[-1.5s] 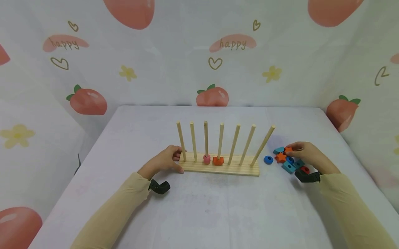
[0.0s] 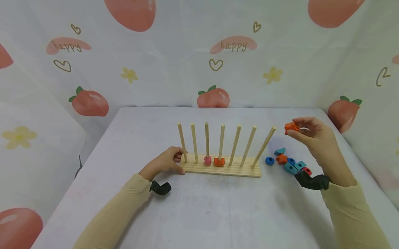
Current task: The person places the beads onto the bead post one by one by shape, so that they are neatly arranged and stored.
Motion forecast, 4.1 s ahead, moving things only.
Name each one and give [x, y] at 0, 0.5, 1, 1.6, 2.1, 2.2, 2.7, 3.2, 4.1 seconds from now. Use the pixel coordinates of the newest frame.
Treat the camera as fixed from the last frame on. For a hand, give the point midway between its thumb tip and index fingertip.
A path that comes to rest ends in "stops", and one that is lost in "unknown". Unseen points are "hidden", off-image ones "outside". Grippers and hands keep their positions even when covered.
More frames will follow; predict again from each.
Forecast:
orange star bead: [291, 128] [290, 120] [273, 116] [238, 115] [224, 118] [224, 118] [222, 120] [223, 122] [221, 139]
right hand: [290, 127] [289, 120] [270, 115] [234, 114] [222, 119] [221, 119] [219, 120] [221, 122] [219, 140]

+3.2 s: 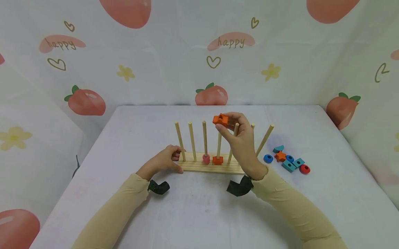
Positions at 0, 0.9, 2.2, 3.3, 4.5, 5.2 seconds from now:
orange star bead: [221, 120] [219, 137] [218, 156] stops
right hand: [218, 121] [217, 139] [216, 157] [218, 155] [264, 170] [284, 149]

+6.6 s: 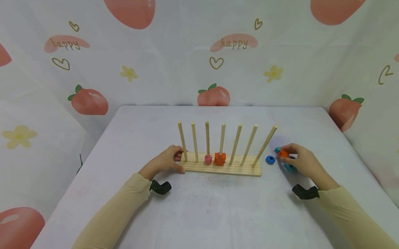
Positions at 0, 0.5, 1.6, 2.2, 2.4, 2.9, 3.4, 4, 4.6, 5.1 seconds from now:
orange star bead: [283, 155] [287, 143] [285, 143] [264, 129] [260, 121] [239, 113] [229, 118] [225, 122] [223, 127] [222, 135]
right hand: [280, 155] [284, 142] [279, 142] [261, 128] [256, 120] [234, 113] [225, 116] [221, 121] [220, 127] [219, 136]

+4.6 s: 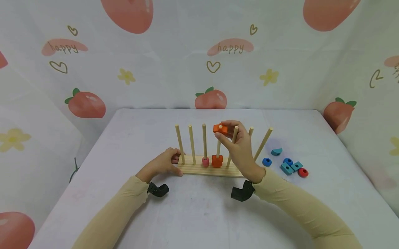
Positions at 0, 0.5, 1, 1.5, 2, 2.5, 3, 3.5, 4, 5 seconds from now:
orange star bead: [220, 129] [219, 137] [218, 151] stops
right hand: [217, 129] [216, 138] [215, 153] [215, 155] [215, 155] [214, 155] [220, 156] [230, 171] [256, 167] [263, 160]

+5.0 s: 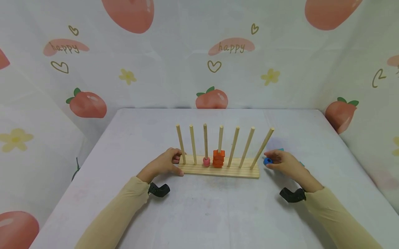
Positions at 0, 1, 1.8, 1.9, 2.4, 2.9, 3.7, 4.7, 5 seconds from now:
round blue bead: [267, 161] [270, 151] [290, 110] [288, 110] [251, 119] [240, 122] [238, 129] [234, 143] [233, 148]
right hand: [264, 160] [266, 152] [290, 111] [286, 110] [248, 118] [236, 122] [233, 127] [231, 142] [230, 149]

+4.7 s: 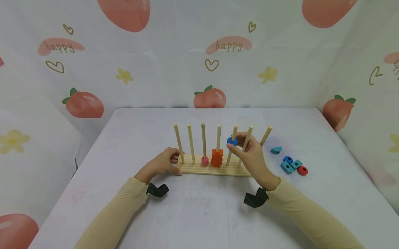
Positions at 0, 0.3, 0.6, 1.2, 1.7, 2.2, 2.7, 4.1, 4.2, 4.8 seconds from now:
round blue bead: [232, 142] [231, 147] [230, 155] [228, 161] stops
right hand: [229, 142] [228, 148] [227, 156] [225, 163] [226, 163] [226, 163] [226, 163] [287, 144] [294, 142] [295, 148]

